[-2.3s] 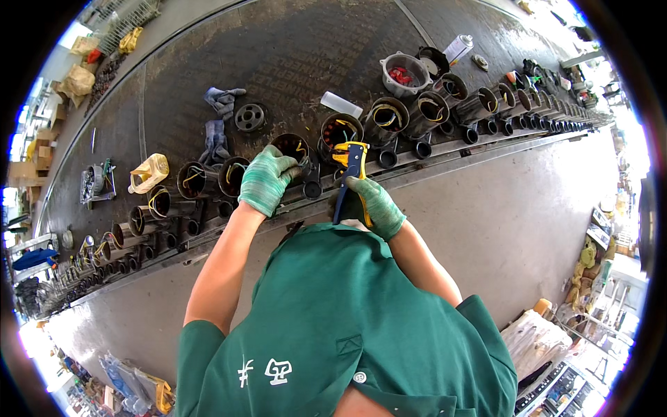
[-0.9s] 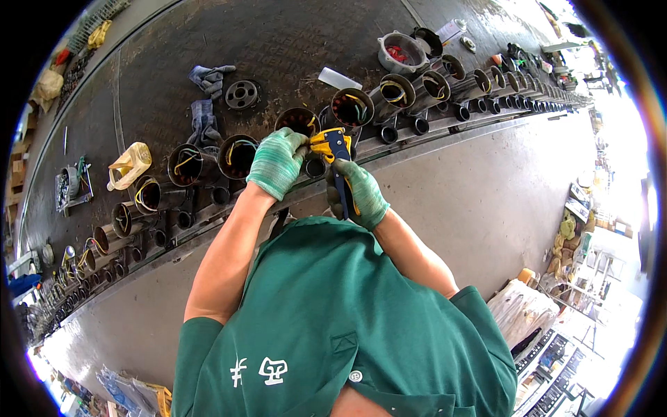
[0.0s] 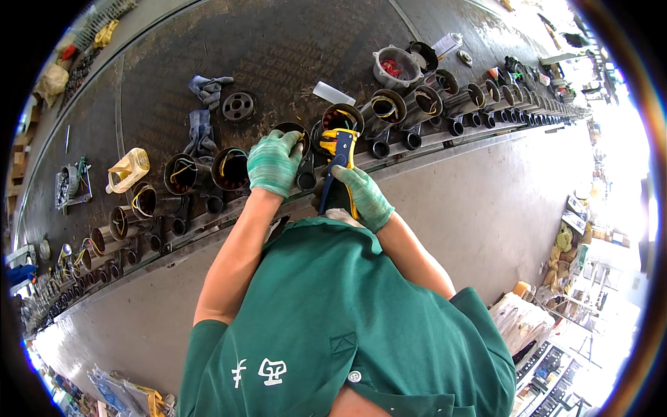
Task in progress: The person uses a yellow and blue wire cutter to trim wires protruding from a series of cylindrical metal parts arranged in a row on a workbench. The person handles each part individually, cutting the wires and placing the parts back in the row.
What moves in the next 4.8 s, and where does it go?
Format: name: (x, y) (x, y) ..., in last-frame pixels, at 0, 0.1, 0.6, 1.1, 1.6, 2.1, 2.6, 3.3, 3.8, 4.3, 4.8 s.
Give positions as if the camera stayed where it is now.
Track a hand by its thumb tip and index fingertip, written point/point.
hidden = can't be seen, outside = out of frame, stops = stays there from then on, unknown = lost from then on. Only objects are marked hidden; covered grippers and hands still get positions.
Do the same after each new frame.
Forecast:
yellow and blue wire cutter: (341, 162) (339, 161) (332, 162) (335, 157) (355, 164) (385, 164) (388, 158) (381, 157) (385, 154) (394, 165) (392, 167)
left hand: (300, 146)/(298, 136) (301, 146)/(298, 139) (297, 151)/(302, 140) (298, 152)/(301, 142) (300, 147)/(300, 140) (342, 130)/(333, 123) (350, 144)/(351, 135) (347, 141)/(352, 132) (347, 139)/(348, 133) (347, 137)/(343, 128) (347, 136)/(340, 128)
right hand: (335, 168)/(326, 172) (333, 169)/(324, 173) (330, 165)/(317, 174) (331, 159)/(322, 171) (352, 169)/(342, 177) (380, 169)/(369, 173) (386, 165)/(372, 168) (377, 161)/(367, 170) (382, 158)/(372, 170) (392, 168)/(379, 172) (389, 170)/(375, 176)

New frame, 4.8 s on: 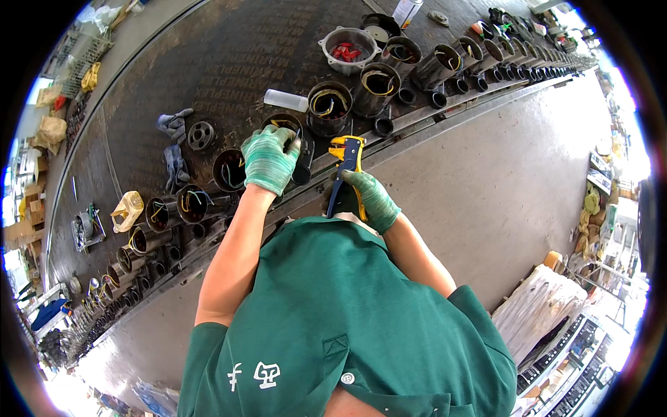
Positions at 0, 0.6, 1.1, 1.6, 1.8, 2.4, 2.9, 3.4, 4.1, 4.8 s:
yellow and blue wire cutter: (349, 167) (336, 162) (335, 155) (350, 160) (350, 161) (345, 153) (328, 136) (329, 135) (326, 137) (329, 129)
left hand: (297, 143)/(290, 136) (299, 152)/(299, 142) (297, 153)/(298, 142) (286, 138)/(284, 128) (267, 128)/(269, 113) (297, 122)/(299, 114) stops
right hand: (344, 172)/(333, 179) (332, 170)/(323, 173) (330, 161)/(321, 173) (350, 161)/(332, 171) (350, 162)/(333, 173) (340, 157)/(329, 163) (319, 139)/(313, 146) (324, 134)/(316, 147) (321, 137)/(313, 148) (326, 126)/(318, 141)

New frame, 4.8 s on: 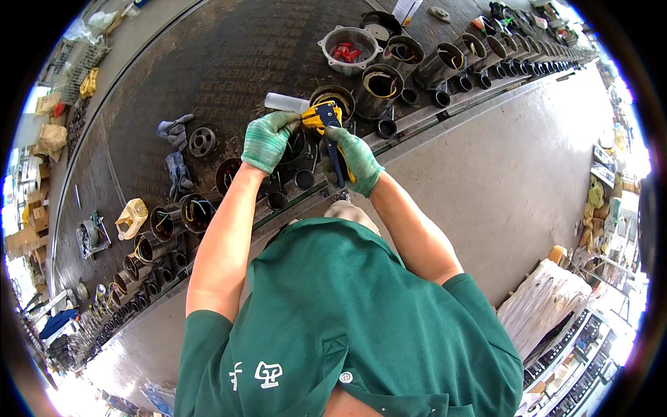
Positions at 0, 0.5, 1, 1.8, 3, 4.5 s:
yellow and blue wire cutter: (331, 133) (352, 148) (343, 155) (332, 153) (382, 152) (299, 70)
left hand: (296, 125)/(298, 115) (296, 122)/(297, 114) (295, 151)/(291, 138) (294, 154)/(295, 145) (323, 114)/(317, 110) (308, 101)/(306, 95)
right hand: (329, 131)/(320, 146) (350, 149)/(333, 162) (338, 160)/(328, 168) (329, 155)/(326, 170) (378, 158)/(365, 163) (316, 88)/(311, 74)

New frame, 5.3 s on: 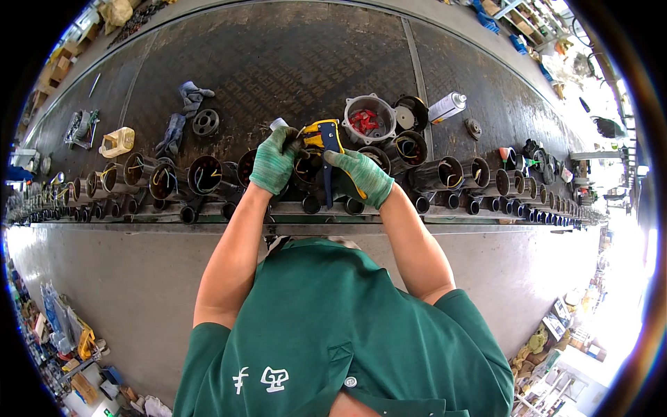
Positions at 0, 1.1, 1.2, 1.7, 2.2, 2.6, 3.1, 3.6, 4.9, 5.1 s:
yellow and blue wire cutter: (330, 150) (332, 144) (333, 143) (349, 128) (294, 159) (291, 158) (328, 112) (345, 157) stops
left hand: (299, 142)/(301, 135) (301, 143)/(304, 136) (301, 144)/(305, 137) (300, 142)/(303, 135) (281, 129)/(293, 128) (283, 126)/(292, 127) (307, 149)/(309, 141) (308, 148)/(309, 142) (312, 159)/(314, 150) (312, 159)/(314, 150)
right hand: (326, 153)/(316, 158) (330, 150)/(323, 158) (330, 149)/(326, 157) (332, 144)/(331, 139) (313, 171)/(305, 147) (311, 170)/(306, 150) (324, 133)/(332, 120) (340, 160)/(332, 157) (348, 159)/(341, 165) (348, 158)/(342, 163)

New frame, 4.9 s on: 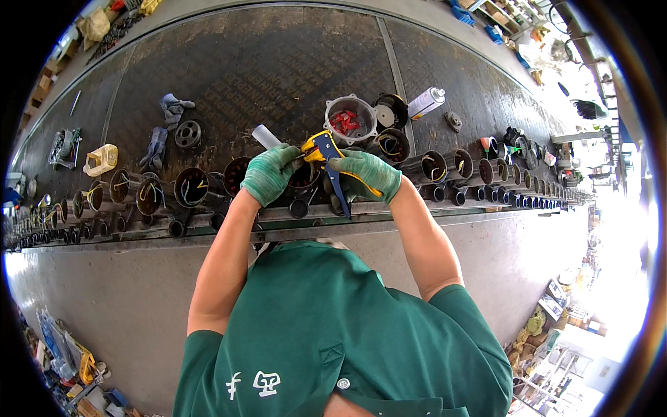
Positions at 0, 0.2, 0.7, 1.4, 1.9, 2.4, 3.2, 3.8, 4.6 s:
yellow and blue wire cutter: (331, 161) (332, 161) (330, 150) (411, 180) (402, 196) (375, 186) (363, 177) (387, 144) (402, 178)
left hand: (297, 163)/(298, 154) (296, 163)/(297, 154) (294, 159)/(294, 149) (325, 164)/(329, 151) (342, 184)/(341, 176) (331, 167)/(331, 160) (328, 168)/(329, 162) (324, 159)/(326, 156) (346, 185)/(342, 178)
right hand: (332, 161)/(326, 167) (332, 160)/(326, 166) (331, 147)/(320, 145) (410, 188)/(400, 168) (397, 209)/(394, 184) (371, 200)/(368, 176) (364, 184)/(352, 171) (385, 156)/(381, 137) (401, 187)/(396, 169)

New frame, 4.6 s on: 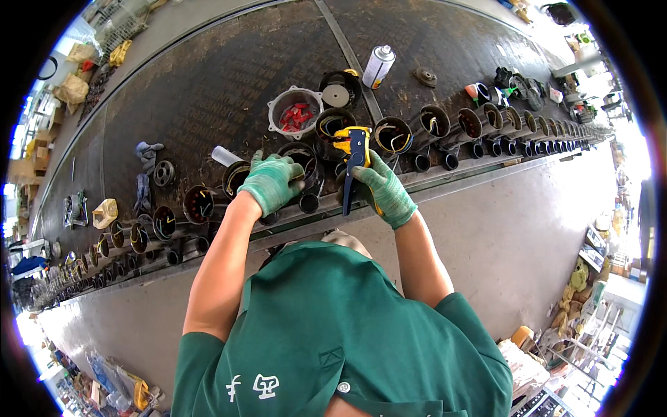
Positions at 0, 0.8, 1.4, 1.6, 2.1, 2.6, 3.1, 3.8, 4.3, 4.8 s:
yellow and blue wire cutter: (356, 158) (314, 155) (333, 123) (352, 131) (356, 145) (331, 162) (329, 166) (335, 170) (368, 187) (379, 207)
left hand: (301, 182)/(298, 176) (283, 159)/(282, 151) (279, 156)/(278, 149) (298, 160)/(290, 152) (304, 173)/(300, 166) (296, 159)/(296, 155) (297, 164)/(296, 153) (299, 168)/(299, 160) (305, 170)/(301, 151) (320, 132)/(328, 128)
right hand: (354, 170)/(350, 151) (316, 166)/(305, 155) (331, 137)/(323, 118) (348, 143)/(340, 125) (355, 157)/(347, 136) (334, 177)/(322, 153) (329, 175)/(317, 156) (335, 177)/(325, 162) (370, 198)/(359, 177) (375, 222)/(371, 195)

